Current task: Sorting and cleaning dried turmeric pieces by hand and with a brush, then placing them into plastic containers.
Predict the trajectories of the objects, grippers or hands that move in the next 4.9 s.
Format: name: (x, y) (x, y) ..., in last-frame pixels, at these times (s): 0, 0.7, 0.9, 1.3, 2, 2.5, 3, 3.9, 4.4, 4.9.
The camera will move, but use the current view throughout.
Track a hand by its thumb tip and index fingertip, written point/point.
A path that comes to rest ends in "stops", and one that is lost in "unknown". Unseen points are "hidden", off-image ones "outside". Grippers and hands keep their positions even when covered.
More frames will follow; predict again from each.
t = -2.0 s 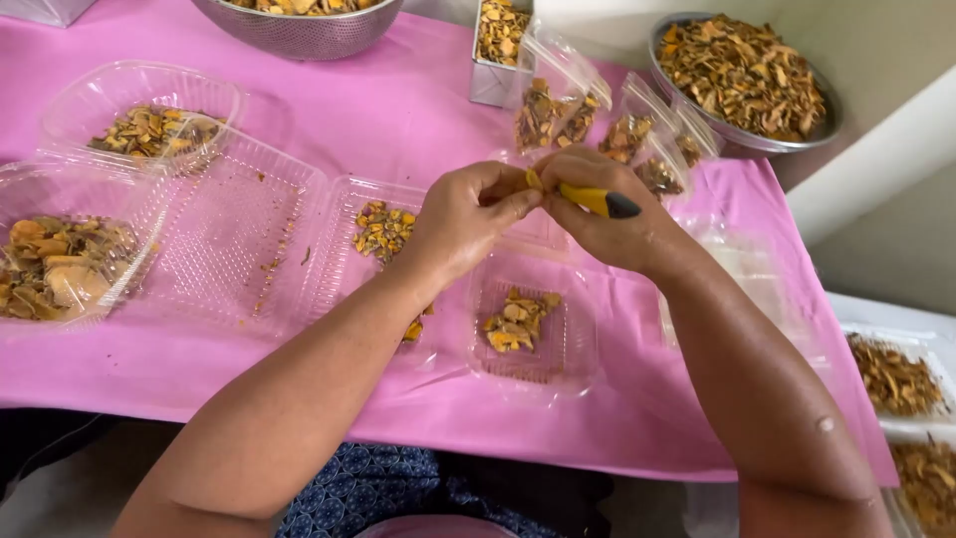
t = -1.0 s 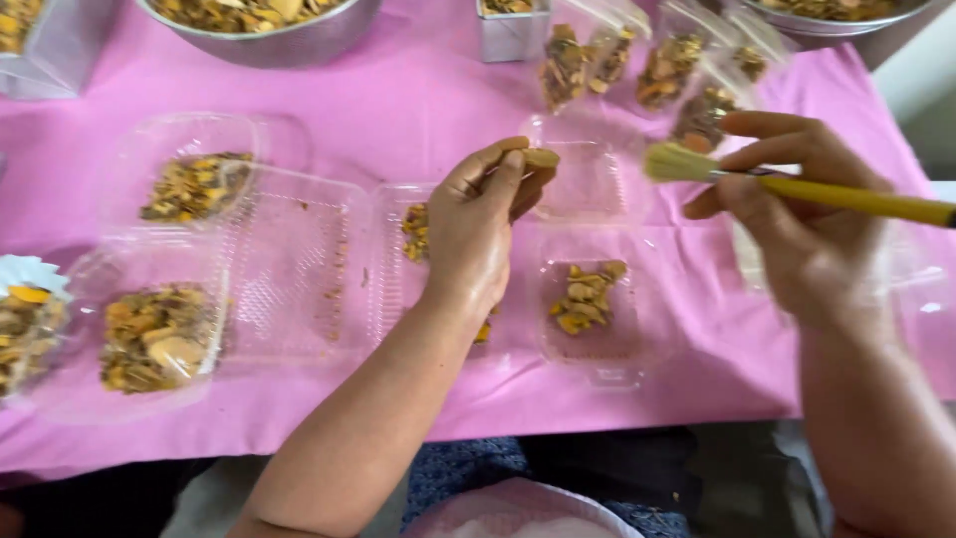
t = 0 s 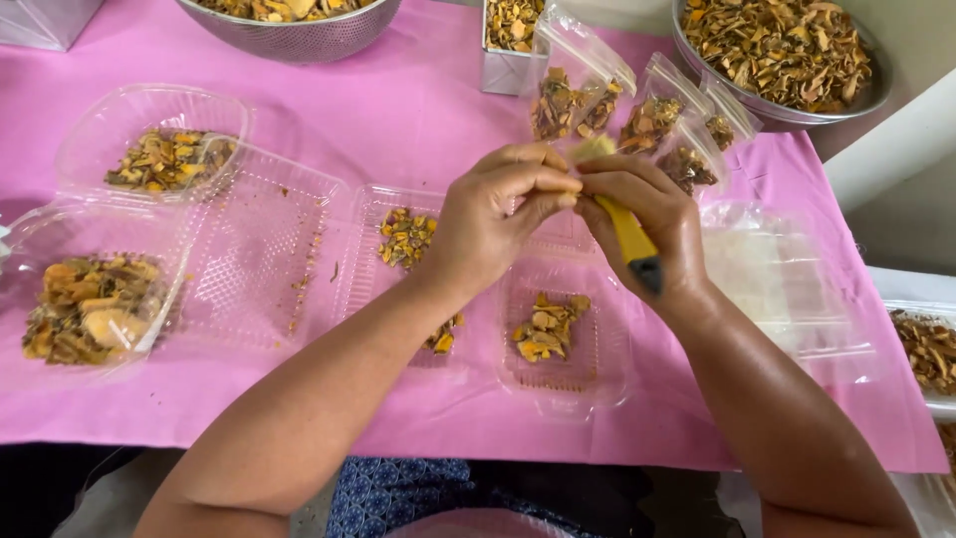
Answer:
yellow-handled paintbrush: (621, 220) (624, 286) (661, 248) (670, 216) (587, 262) (589, 267) (591, 264) (590, 266) (606, 259) (666, 210)
flat yellow turmeric slice: (575, 193) (547, 194) (540, 194) (566, 275) hidden hidden hidden hidden hidden hidden
small brown turmeric chip: hidden hidden hidden hidden hidden hidden hidden hidden (448, 208) (465, 194)
left hand: (571, 206)/(579, 186) (531, 202)/(544, 204) (530, 198)/(535, 207) (577, 288)/(570, 295) (391, 264)/(407, 276) (398, 275)/(427, 269) (395, 241)/(418, 228) (405, 242)/(424, 251) (424, 202)/(460, 210) (473, 197)/(472, 191)
right hand: (575, 200)/(572, 186) (566, 258)/(557, 241) (616, 207)/(608, 203) (623, 185)/(618, 183) (565, 262)/(546, 242) (567, 266)/(548, 247) (568, 264)/(550, 247) (570, 266)/(548, 247) (561, 260)/(549, 245) (612, 194)/(592, 183)

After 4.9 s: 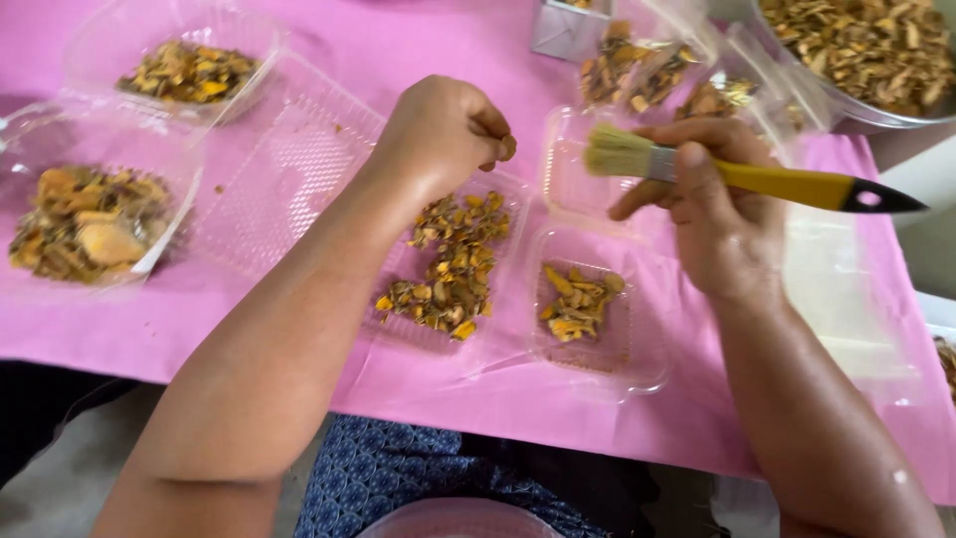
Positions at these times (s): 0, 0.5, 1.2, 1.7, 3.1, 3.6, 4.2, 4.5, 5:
yellow-handled paintbrush: (747, 178) (706, 203) (644, 231) (636, 223) (740, 187) (728, 185) (721, 197) (693, 213) (657, 226)
small brown turmeric chip: (506, 146) (543, 157) (601, 175) (581, 168) hidden hidden hidden hidden hidden
short dark turmeric strip: hidden hidden hidden hidden hidden hidden (569, 184) (572, 176) (604, 173)
left hand: (515, 151)/(514, 144) (557, 165)/(563, 154) (597, 185)/(600, 167) (580, 178)/(579, 149) (444, 243)/(465, 267) (465, 218)/(470, 193) (549, 186)/(574, 77) (561, 180)/(574, 42) (586, 168)/(587, 170)
right hand: (687, 153)/(660, 141) (632, 167)/(614, 161) (623, 170)/(620, 177) (607, 184)/(617, 159) (684, 146)/(674, 144) (676, 147)/(670, 144) (654, 157)/(652, 153) (645, 167)/(632, 164) (610, 176)/(617, 171)

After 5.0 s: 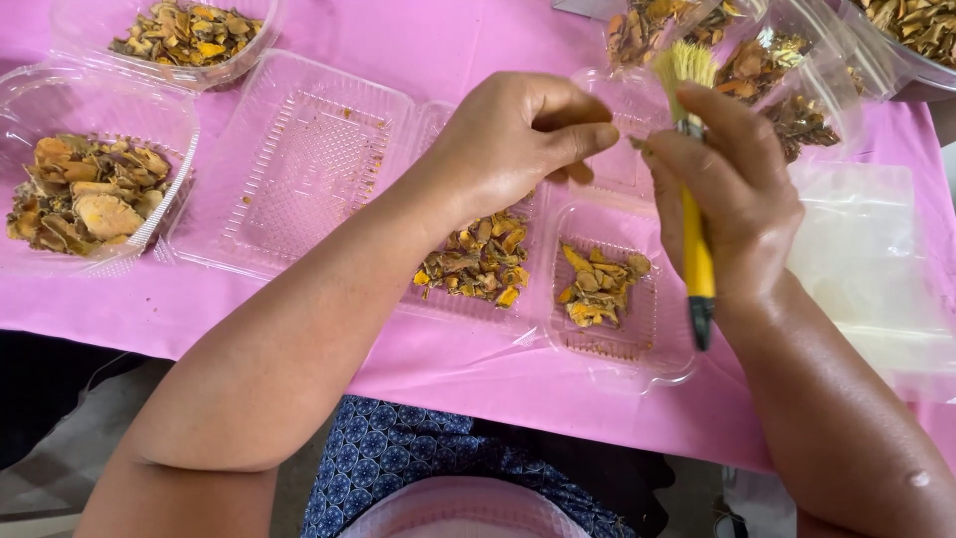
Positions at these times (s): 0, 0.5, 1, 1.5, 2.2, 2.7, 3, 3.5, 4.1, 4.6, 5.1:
yellow-handled paintbrush: (695, 202) (759, 224) (805, 168) (791, 178) (783, 176) (778, 176) (779, 180) (778, 182) (781, 184) (776, 184) (729, 180)
short dark turmeric strip: (636, 142) (635, 155) (633, 170) hidden hidden hidden hidden hidden hidden hidden hidden
left hand: (616, 136)/(617, 138) (588, 126)/(600, 136) (626, 166)/(622, 170) (472, 190)/(496, 210) (462, 203)/(474, 214) (440, 179)/(470, 194) (431, 200)/(458, 215) (435, 191)/(458, 206) (440, 188)/(467, 208) (464, 200)/(479, 218) (570, 146)/(575, 152)
right hand: (643, 145)/(651, 139) (664, 179)/(645, 162) (730, 106)/(720, 100) (732, 122)/(708, 116) (722, 120)/(704, 117) (714, 122)/(697, 119) (713, 119)/(700, 120) (714, 123)/(697, 123) (718, 123)/(701, 123) (711, 122)/(695, 127) (657, 146)/(654, 126)

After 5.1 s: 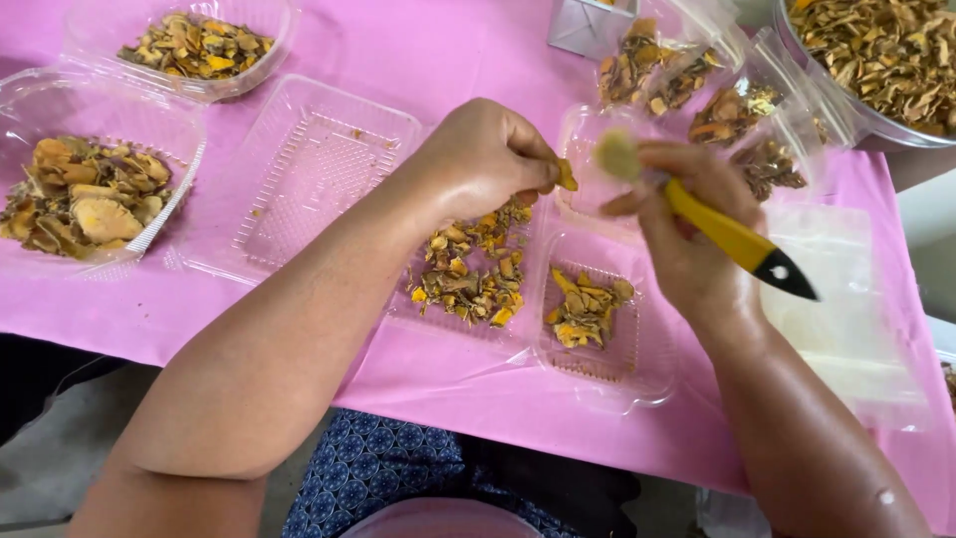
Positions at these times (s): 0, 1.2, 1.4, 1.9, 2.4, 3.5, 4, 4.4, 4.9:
yellow-handled paintbrush: (705, 217) (713, 221) (727, 231) (800, 162) (770, 190) (753, 208) (710, 225) (738, 213) (702, 235)
yellow-orange turmeric slice: (566, 175) (602, 163) (603, 178) (608, 216) (583, 358) stops
tiny turmeric chip: hidden hidden hidden hidden hidden hidden hidden (541, 167) (564, 175)
left hand: (561, 176)/(565, 182) (599, 168)/(605, 169) (582, 164)/(594, 152) (605, 225)/(608, 233) (436, 211)/(461, 234) (440, 185)/(536, 154) (538, 184)/(550, 131) (528, 176)/(553, 91) (552, 177)/(555, 75)
right hand: (641, 181)/(639, 164) (672, 168)/(680, 150) (643, 196)/(650, 177) (775, 131)/(764, 126) (704, 145)/(712, 148) (663, 169)/(658, 166) (620, 209)/(610, 192) (656, 180)/(646, 175) (612, 220)/(605, 195)

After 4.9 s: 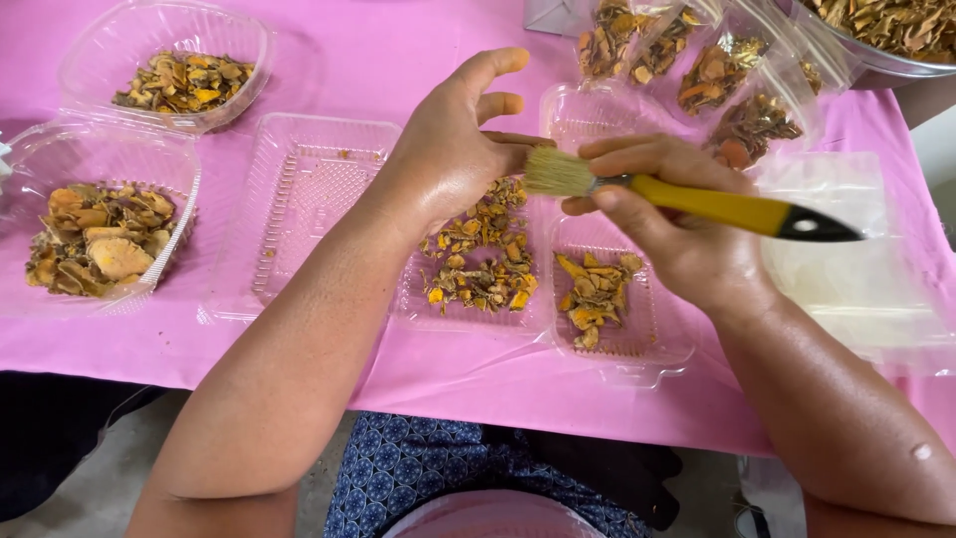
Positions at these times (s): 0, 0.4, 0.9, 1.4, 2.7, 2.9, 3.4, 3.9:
yellow-handled paintbrush: (693, 200) (641, 210) (660, 209) (730, 183) (736, 156) (733, 158) (744, 157) (682, 215)
tiny turmeric chip: (550, 159) (569, 162) (602, 167) (576, 140) hidden hidden hidden hidden
left hand: (538, 162)/(528, 59) (560, 169)/(555, 60) (586, 174)/(589, 151) (576, 142)/(579, 142) (469, 275)/(479, 297) (489, 279)/(502, 283) (461, 173)/(518, 145) (520, 175)/(538, 126)
right hand: (599, 197)/(591, 173) (580, 184)/(580, 160) (609, 164)/(614, 164) (655, 156)/(665, 132) (650, 134)/(655, 121) (649, 135)/(652, 124) (650, 134)/(654, 123) (588, 208)/(588, 179)

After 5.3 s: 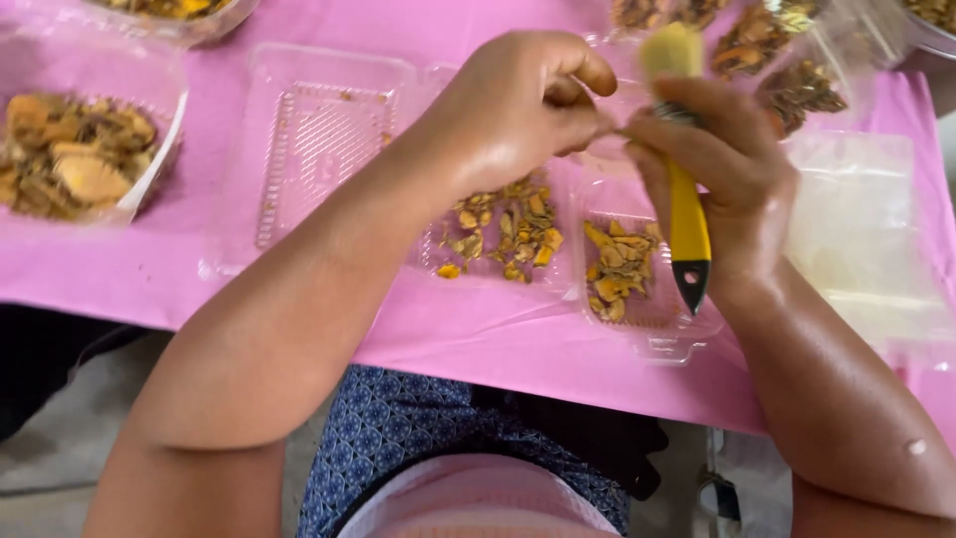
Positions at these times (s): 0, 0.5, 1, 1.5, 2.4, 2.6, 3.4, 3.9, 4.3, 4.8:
yellow-handled paintbrush: (683, 176) (670, 161) (808, 128) (767, 184) (683, 146) (667, 174) (644, 163) (730, 113) (721, 141) (742, 128)
thin brown turmeric strip: (617, 133) (625, 118) (596, 90) (625, 145) (670, 232) hidden hidden hidden hidden hidden
small orange turmeric piece: hidden hidden hidden hidden hidden hidden hidden (550, 102) (540, 123) (552, 81)
left hand: (611, 123)/(613, 91) (606, 122)/(624, 115) (585, 82)/(588, 78) (595, 100)/(594, 84) (652, 268)/(656, 271) (618, 234)/(667, 223) (433, 160)/(475, 184) (537, 110)/(543, 106) (531, 127)/(539, 127) (545, 87)/(551, 91)
right hand: (628, 138)/(633, 124) (639, 138)/(638, 121) (757, 102)/(749, 74) (665, 134)/(666, 118) (649, 137)/(639, 120) (653, 183)/(621, 165) (645, 171)/(630, 148) (658, 105)/(669, 91) (647, 133)/(630, 109) (658, 122)/(639, 98)

